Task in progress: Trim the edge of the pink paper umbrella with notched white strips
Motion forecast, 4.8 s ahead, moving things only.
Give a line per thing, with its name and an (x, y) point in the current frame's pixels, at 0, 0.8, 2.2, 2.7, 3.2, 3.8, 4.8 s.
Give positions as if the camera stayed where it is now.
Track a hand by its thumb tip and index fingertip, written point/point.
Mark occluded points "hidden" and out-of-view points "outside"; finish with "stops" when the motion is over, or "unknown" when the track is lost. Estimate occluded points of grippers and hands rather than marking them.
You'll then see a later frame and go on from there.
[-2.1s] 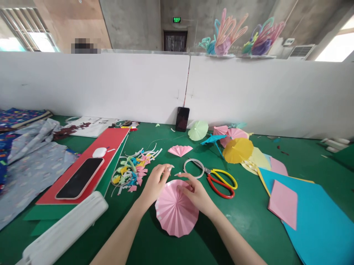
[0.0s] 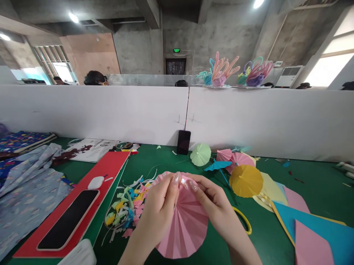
pink pleated paper umbrella canopy: (180, 214) (176, 232) (175, 211) (173, 210) (172, 211) (172, 211) (170, 209)
left hand: (178, 178)/(177, 198) (177, 188)/(172, 201) (183, 178)/(186, 190) (181, 177)/(184, 190) (181, 178)/(183, 193) (181, 179)/(184, 192) (177, 178)/(183, 187)
right hand: (190, 183)/(179, 175) (184, 195)/(173, 191) (189, 189)/(180, 173) (187, 190)/(178, 173) (188, 191)/(178, 173) (187, 191)/(178, 176) (185, 190)/(176, 178)

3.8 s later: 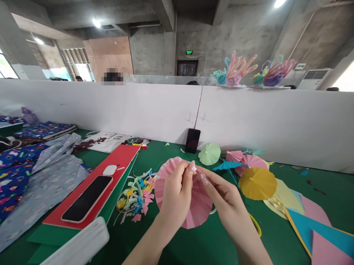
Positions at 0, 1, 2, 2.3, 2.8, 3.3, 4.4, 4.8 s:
pink pleated paper umbrella canopy: (184, 193) (182, 192) (182, 190) (182, 190) (182, 189) (184, 184) (192, 214) (202, 225)
left hand: (193, 166)/(196, 178) (189, 166)/(194, 175) (188, 166)/(193, 174) (188, 167)/(193, 174) (188, 167)/(191, 173) (195, 166)/(191, 178) (193, 177)/(189, 190) (164, 166)/(164, 170)
right hand: (199, 176)/(191, 162) (197, 176)/(188, 165) (196, 177)/(187, 165) (195, 177)/(188, 163) (195, 179)/(188, 163) (198, 179)/(190, 162) (208, 191)/(196, 169) (201, 196)/(195, 195)

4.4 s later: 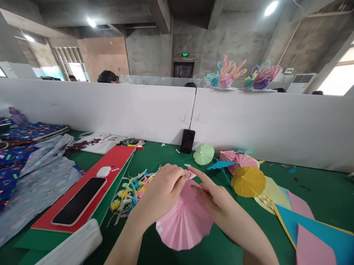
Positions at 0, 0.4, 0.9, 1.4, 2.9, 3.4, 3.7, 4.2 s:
pink pleated paper umbrella canopy: (184, 211) (195, 224) (185, 225) stops
roll of white tape: (201, 207) (201, 207) (201, 207) (202, 201) (251, 196) (219, 194) (199, 190) (199, 193)
left hand: (185, 176)/(182, 189) (157, 166)/(157, 170) (116, 217)/(114, 222) (107, 234)/(106, 235) (245, 207)/(242, 207) (216, 179)/(219, 198) (197, 170)/(197, 188) (204, 176)/(197, 193)
right hand: (199, 189)/(188, 168) (194, 194)/(188, 194) (185, 199)/(183, 195) (213, 200)/(211, 196) (264, 187)/(238, 187) (221, 218)/(210, 214) (199, 219)/(189, 205) (198, 209)/(194, 216)

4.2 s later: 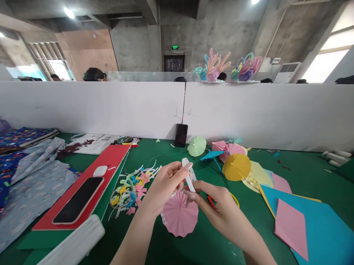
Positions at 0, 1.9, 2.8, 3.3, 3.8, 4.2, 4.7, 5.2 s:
roll of white tape: (188, 179) (210, 189) (210, 195) (207, 190) (207, 189) (214, 174) (216, 174) (190, 175)
left hand: (191, 163)/(186, 179) (195, 238)/(196, 199) (196, 193)/(210, 174) (177, 169)/(189, 154) (186, 170)/(194, 172) (161, 157)/(169, 162) (179, 178)/(177, 156) (204, 192)/(201, 202)
right hand: (188, 192)/(185, 199) (218, 192)/(213, 202) (220, 196)/(207, 198) (224, 189)/(225, 211) (224, 187)/(225, 209) (233, 165)/(220, 172) (230, 161)/(219, 166) (214, 175)/(201, 178)

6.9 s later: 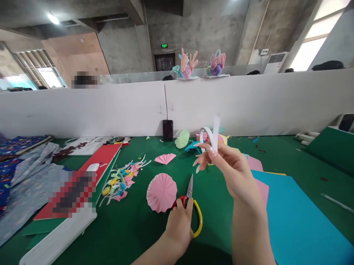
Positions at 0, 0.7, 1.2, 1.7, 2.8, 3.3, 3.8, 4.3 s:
roll of white tape: (208, 143) (217, 144) (172, 155) (151, 154) (161, 143) (151, 159) (144, 157) (157, 153)
scissors with red and yellow handles: (189, 206) (192, 187) (144, 156) (137, 148) (138, 151) (142, 151) (127, 150) (138, 156)
left hand: (185, 231)/(190, 200) (194, 211)/(186, 186) (159, 155)/(160, 153) (138, 137)/(150, 139) (144, 153)/(139, 140) (146, 144)/(143, 139) (137, 143)/(135, 139) (143, 158)/(141, 149)
right hand: (207, 147)/(197, 149) (217, 146)/(210, 151) (164, 167)/(160, 174) (144, 157)/(143, 160) (160, 149)/(156, 151) (144, 165)/(142, 174) (141, 161)/(136, 168) (159, 153)/(154, 149)

